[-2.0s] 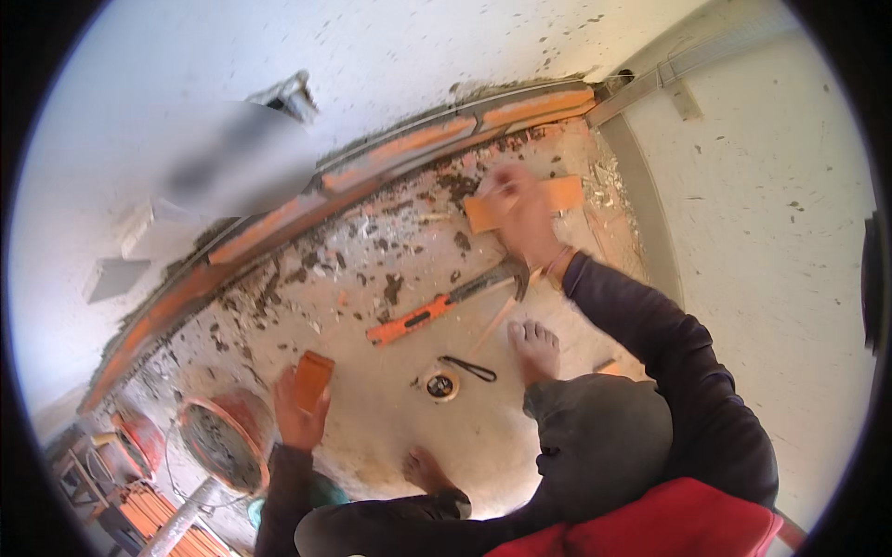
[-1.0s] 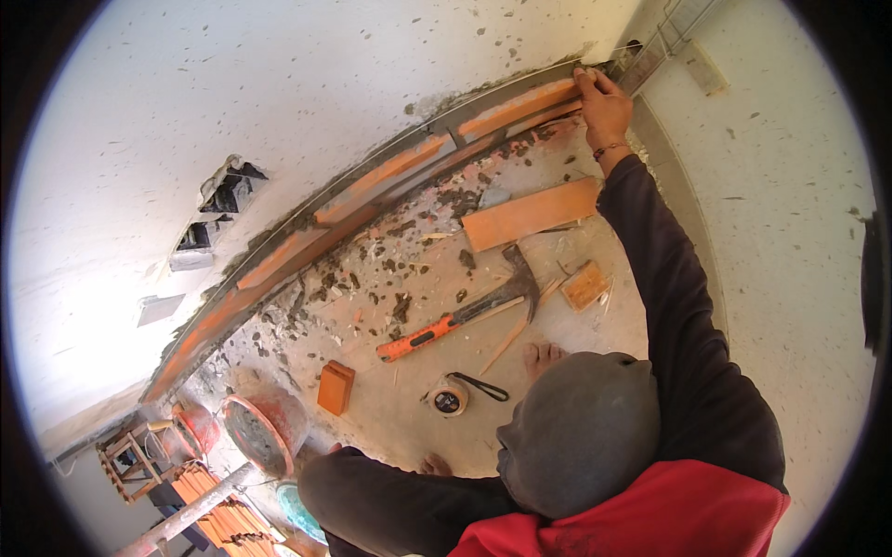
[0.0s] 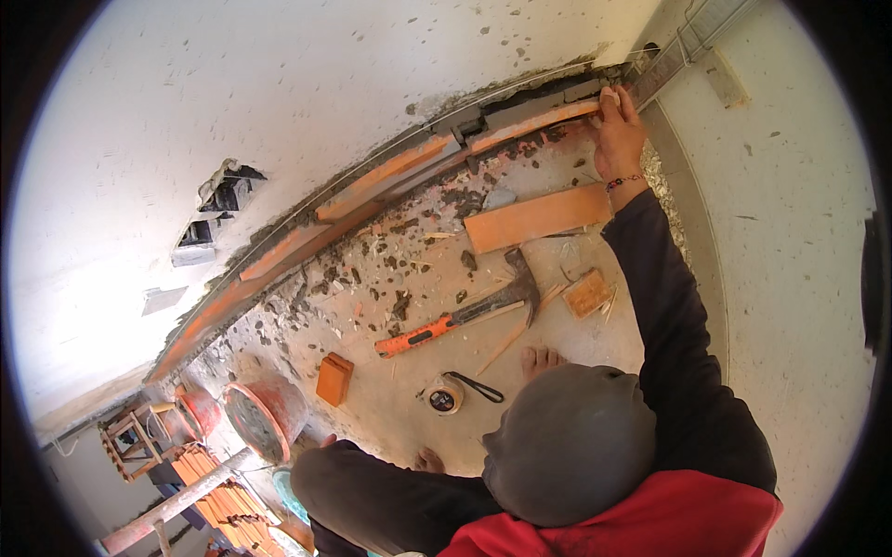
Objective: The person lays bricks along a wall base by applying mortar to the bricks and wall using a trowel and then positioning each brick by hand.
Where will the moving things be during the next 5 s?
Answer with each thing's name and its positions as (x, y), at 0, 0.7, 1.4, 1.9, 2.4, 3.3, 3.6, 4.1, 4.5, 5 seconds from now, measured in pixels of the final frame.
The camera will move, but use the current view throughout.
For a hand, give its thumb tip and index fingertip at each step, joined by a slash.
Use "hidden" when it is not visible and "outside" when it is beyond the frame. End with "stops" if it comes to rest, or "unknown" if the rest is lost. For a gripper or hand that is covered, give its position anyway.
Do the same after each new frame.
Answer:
long mortar-smeared brick tile: (534, 121) (541, 156) (340, 278) (233, 283) (249, 378) (148, 398) (166, 483) (218, 493) (244, 509) (252, 520)
grey bucket with rope handle: hidden hidden outside outside outside outside (260, 441) (301, 430) (334, 468) (352, 469)
left hand: (300, 431)/(336, 411) (289, 472)/(328, 444) (293, 506)/(300, 478) outside/(260, 545) outside outside (242, 482)/(248, 454) (279, 465)/(286, 440) (325, 488)/(332, 468) (373, 496)/(385, 479)
right hand: (606, 91)/(605, 88) (616, 131)/(587, 117) (330, 190)/(313, 184) (174, 261)/(190, 224) (181, 345)/(178, 349) (65, 340)/(69, 360) (159, 495)/(130, 470) (222, 485)/(193, 471) (242, 504)/(216, 475) (247, 507)/(221, 486)

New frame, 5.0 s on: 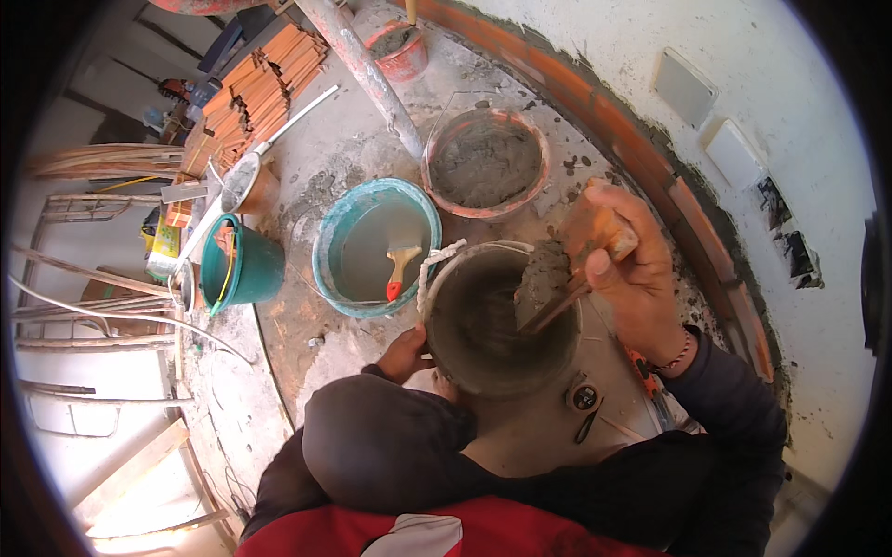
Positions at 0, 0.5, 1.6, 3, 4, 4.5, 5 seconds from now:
long mortar-smeared brick tile: (569, 267) (525, 284) (598, 348) (603, 299) (668, 292) (595, 282) (523, 249)
small red mortar bucket: (397, 50) (397, 50) (397, 44) (349, 155) stops
light teal water bucket: (376, 246) (376, 246) (376, 246) (376, 246) (306, 265) (270, 308) (268, 300)
left hand: (422, 326)/(439, 331) (274, 148)/(306, 158) (362, 64)/(392, 50) (254, 197)/(276, 196) (217, 208)/(249, 224) (223, 269)/(232, 280) (247, 263)/(239, 254)
right hand: (594, 261)/(595, 196) (540, 255)/(541, 198) (675, 312)/(693, 285) (698, 304)/(717, 239) (781, 340)/(774, 285) (706, 280)/(706, 222) (618, 205)/(617, 166)

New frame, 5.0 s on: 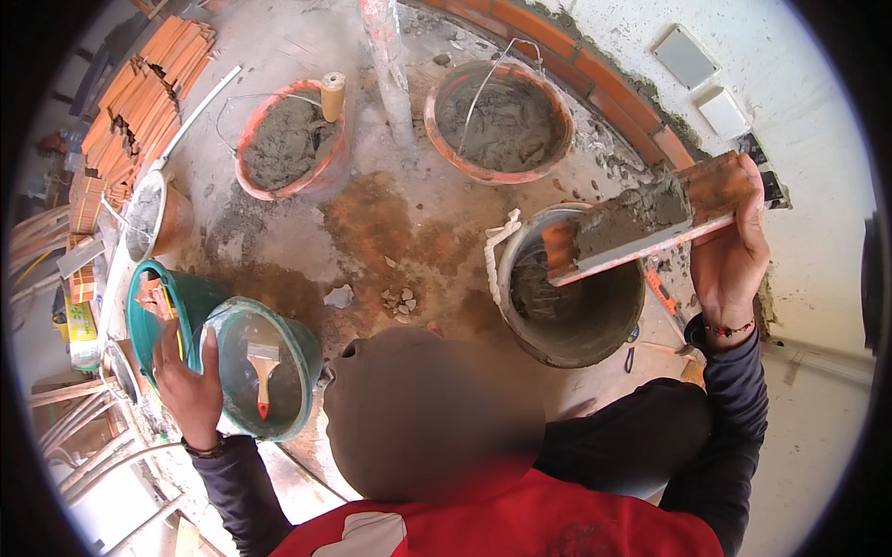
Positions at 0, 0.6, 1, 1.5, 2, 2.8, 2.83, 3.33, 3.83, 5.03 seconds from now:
long mortar-smeared brick tile: (648, 220) (336, 184) (260, 266) (291, 277) (514, 227) (616, 286) (615, 286) (614, 284) (603, 272) (534, 262)
wooden-handled trowel: (330, 109) (330, 109) (321, 121) (323, 94) (654, 260) (565, 332) (561, 331) (572, 318) (551, 328) (608, 301)
left hand: (217, 333)/(194, 322) (262, 283)/(276, 210) (218, 349)/(213, 287) (267, 343)/(249, 281) (485, 313)/(446, 144) (604, 352)/(613, 235) (603, 352)/(612, 235) (601, 335)/(602, 218) (592, 322)/(579, 187) (506, 335)/(514, 208)
right hand: (761, 194)/(735, 155) (463, 79)/(432, 67) (316, 100)/(304, 84) (349, 73)/(342, 54) (682, 443)/(669, 364) (642, 421)/(599, 430) (638, 419)/(598, 429) (625, 393)/(591, 417) (603, 401)/(581, 410) (631, 412)/(652, 379)

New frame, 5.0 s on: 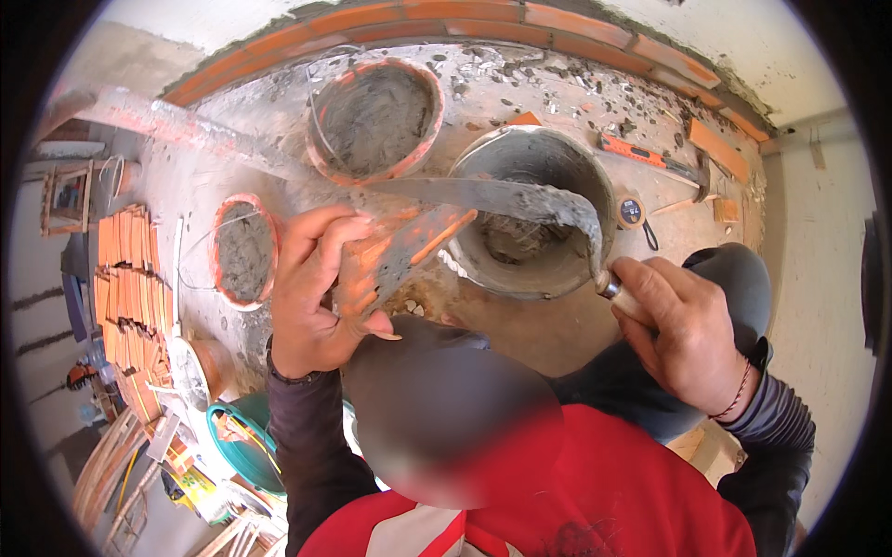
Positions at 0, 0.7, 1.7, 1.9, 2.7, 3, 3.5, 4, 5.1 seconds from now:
long mortar-smeared brick tile: (401, 251) (264, 321) (242, 502) (273, 466) (313, 413) (301, 433) hidden hidden hidden
grey bucket with rope handle: (530, 212) (530, 212) (530, 212) (530, 212) (530, 212) (530, 212) (530, 212) (562, 219) (567, 233)
wooden-handled trowel: (551, 212) (589, 131) (540, 97) (537, 107) (523, 128) (514, 154) (604, 216) (641, 241) (615, 200)
left hand: (412, 329)/(361, 218) (255, 376)/(223, 275) (220, 522)/(193, 517) (267, 459)/(243, 467) (315, 411)/(297, 415) (311, 415)/(305, 416) (275, 344)/(274, 345) (382, 206)/(407, 225) (473, 240)/(470, 238)
right hand: (631, 316)/(625, 273) (678, 237)/(671, 191) (631, 189)/(625, 155) (632, 193)/(625, 156) (624, 225)/(612, 173) (626, 227)/(618, 187) (665, 248)/(659, 246) (699, 268)/(704, 265) (671, 217)/(679, 223)

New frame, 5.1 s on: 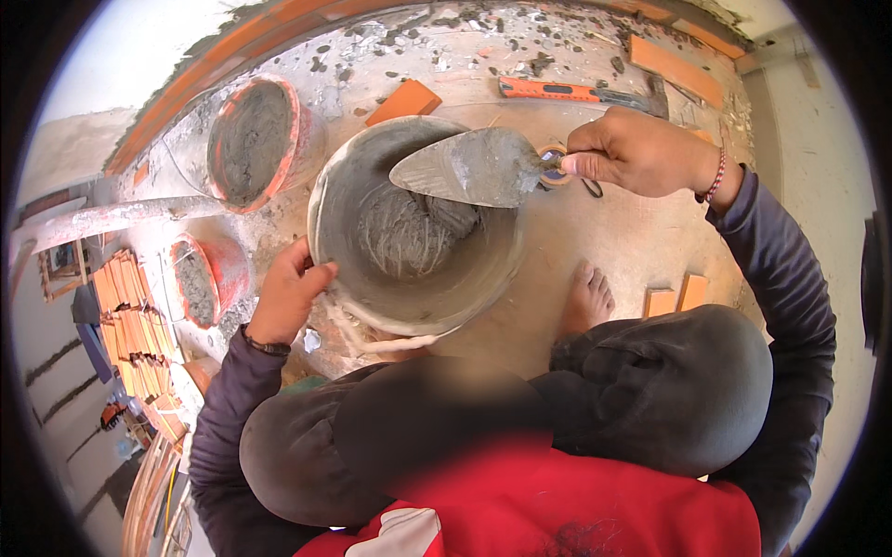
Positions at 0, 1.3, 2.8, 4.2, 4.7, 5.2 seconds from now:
grey bucket with rope handle: (415, 227) (296, 286) (278, 258) (238, 307) stops
wooden-handled trowel: (481, 168) (312, 222) (697, 74) (617, 42) (642, 41) outside
short orange brick tile: (403, 103) (403, 103) (403, 103) (407, 112) (412, 107) (387, 117)
left hand: (327, 254)/(336, 248) (235, 336)/(258, 320) (247, 301)/(266, 282) (442, 155)/(414, 117) (414, 100)/(406, 107) (338, 132)/(392, 108)
right hand: (565, 174)/(593, 177) (388, 208)/(382, 182) (680, 125)/(680, 128) (627, 103)/(628, 102) (643, 107)/(645, 106) (601, 38)/(599, 36)

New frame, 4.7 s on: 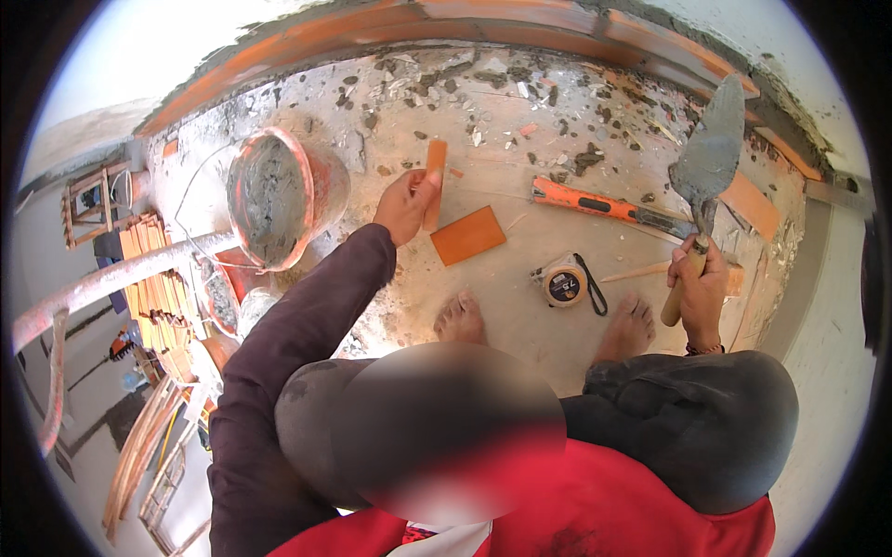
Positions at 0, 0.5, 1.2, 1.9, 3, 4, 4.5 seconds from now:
wooden-handled trowel: (708, 167) (596, 99) (233, 169) (266, 207) (259, 216) (285, 250) (282, 218)
short orange brick tile: (433, 184) (397, 243) (225, 283) (241, 322) (255, 261) (267, 273) (265, 285)
left hand: (435, 181)/(430, 172) (345, 248)/(402, 222) (214, 303)/(213, 276) (234, 350)/(232, 317) (255, 282)/(248, 252) (255, 294)/(253, 253) (252, 302)/(254, 265)
right hand: (676, 250)/(679, 247) (651, 208)/(651, 202) (251, 143)/(255, 128) (273, 207)/(276, 178) (269, 236)/(282, 216) (259, 266)/(296, 257) (255, 225)/(280, 208)

